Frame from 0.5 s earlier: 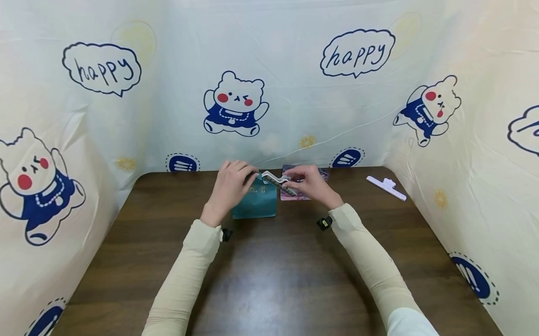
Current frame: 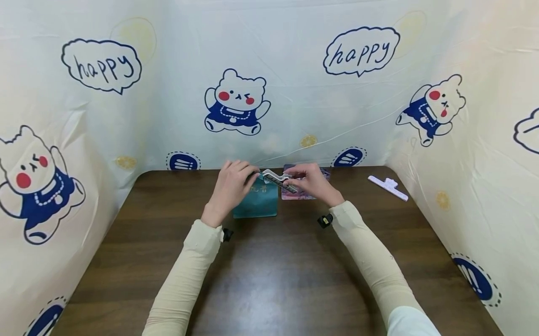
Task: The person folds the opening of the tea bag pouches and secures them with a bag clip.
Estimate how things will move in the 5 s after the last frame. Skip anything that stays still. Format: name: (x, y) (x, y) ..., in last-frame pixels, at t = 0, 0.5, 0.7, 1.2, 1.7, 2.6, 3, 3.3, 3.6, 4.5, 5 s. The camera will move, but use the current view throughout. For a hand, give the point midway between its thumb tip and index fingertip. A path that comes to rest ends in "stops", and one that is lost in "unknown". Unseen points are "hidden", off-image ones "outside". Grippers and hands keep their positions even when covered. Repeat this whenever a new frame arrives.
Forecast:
black and white bag clip: (280, 180) (278, 179) (277, 179) (275, 180) (274, 179) (270, 178) (268, 176) (268, 176) (268, 175) (265, 173) (261, 171)
left hand: (252, 173) (252, 173) (252, 172) (252, 172) (252, 171) (246, 168) (242, 169) stops
right hand: (276, 179) (274, 179) (273, 179) (270, 180) (267, 178) (263, 174) (264, 175) (264, 173) (263, 172) (261, 171) (246, 173)

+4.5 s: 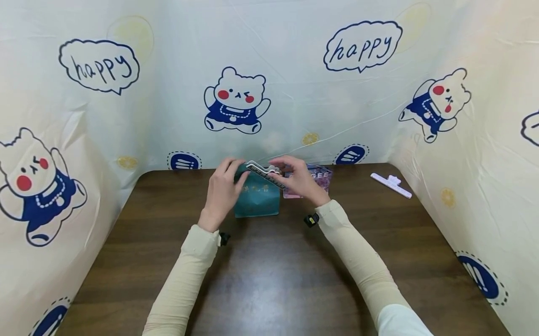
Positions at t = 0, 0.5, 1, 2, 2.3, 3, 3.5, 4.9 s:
teal tea pouch: (257, 194) (256, 195) (256, 194) (255, 180) stops
black and white bag clip: (265, 173) (261, 170) (262, 172) (260, 156) stops
left hand: (239, 168) (239, 169) (239, 172) (238, 153) stops
right hand: (261, 170) (246, 172) (248, 175) (249, 158) stops

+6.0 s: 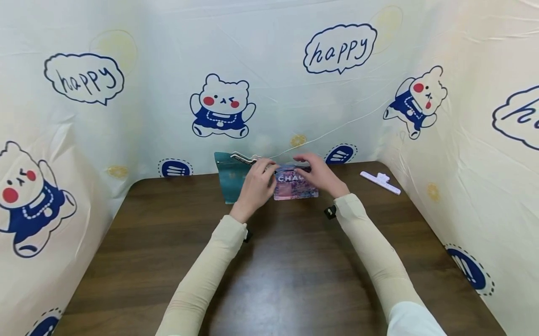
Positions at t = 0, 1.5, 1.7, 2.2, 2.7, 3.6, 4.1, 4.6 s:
pink and purple tea pouch: (296, 182) (299, 182) (299, 182) (299, 183) (301, 191) (280, 205) stops
left hand: (269, 171) (283, 170) (283, 169) (283, 170) (284, 176) (262, 192) (263, 191) (279, 191)
right hand: (286, 165) (302, 171) (302, 171) (303, 170) (305, 175) (284, 191) stops

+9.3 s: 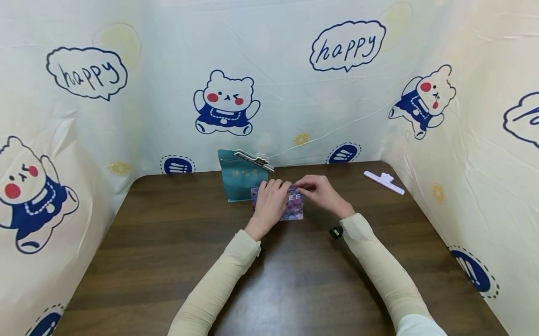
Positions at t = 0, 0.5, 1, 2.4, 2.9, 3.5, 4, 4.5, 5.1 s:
right hand: (288, 189) (288, 190) (289, 192) (287, 198) (284, 195) (283, 196) (284, 196) (282, 196) (276, 190)

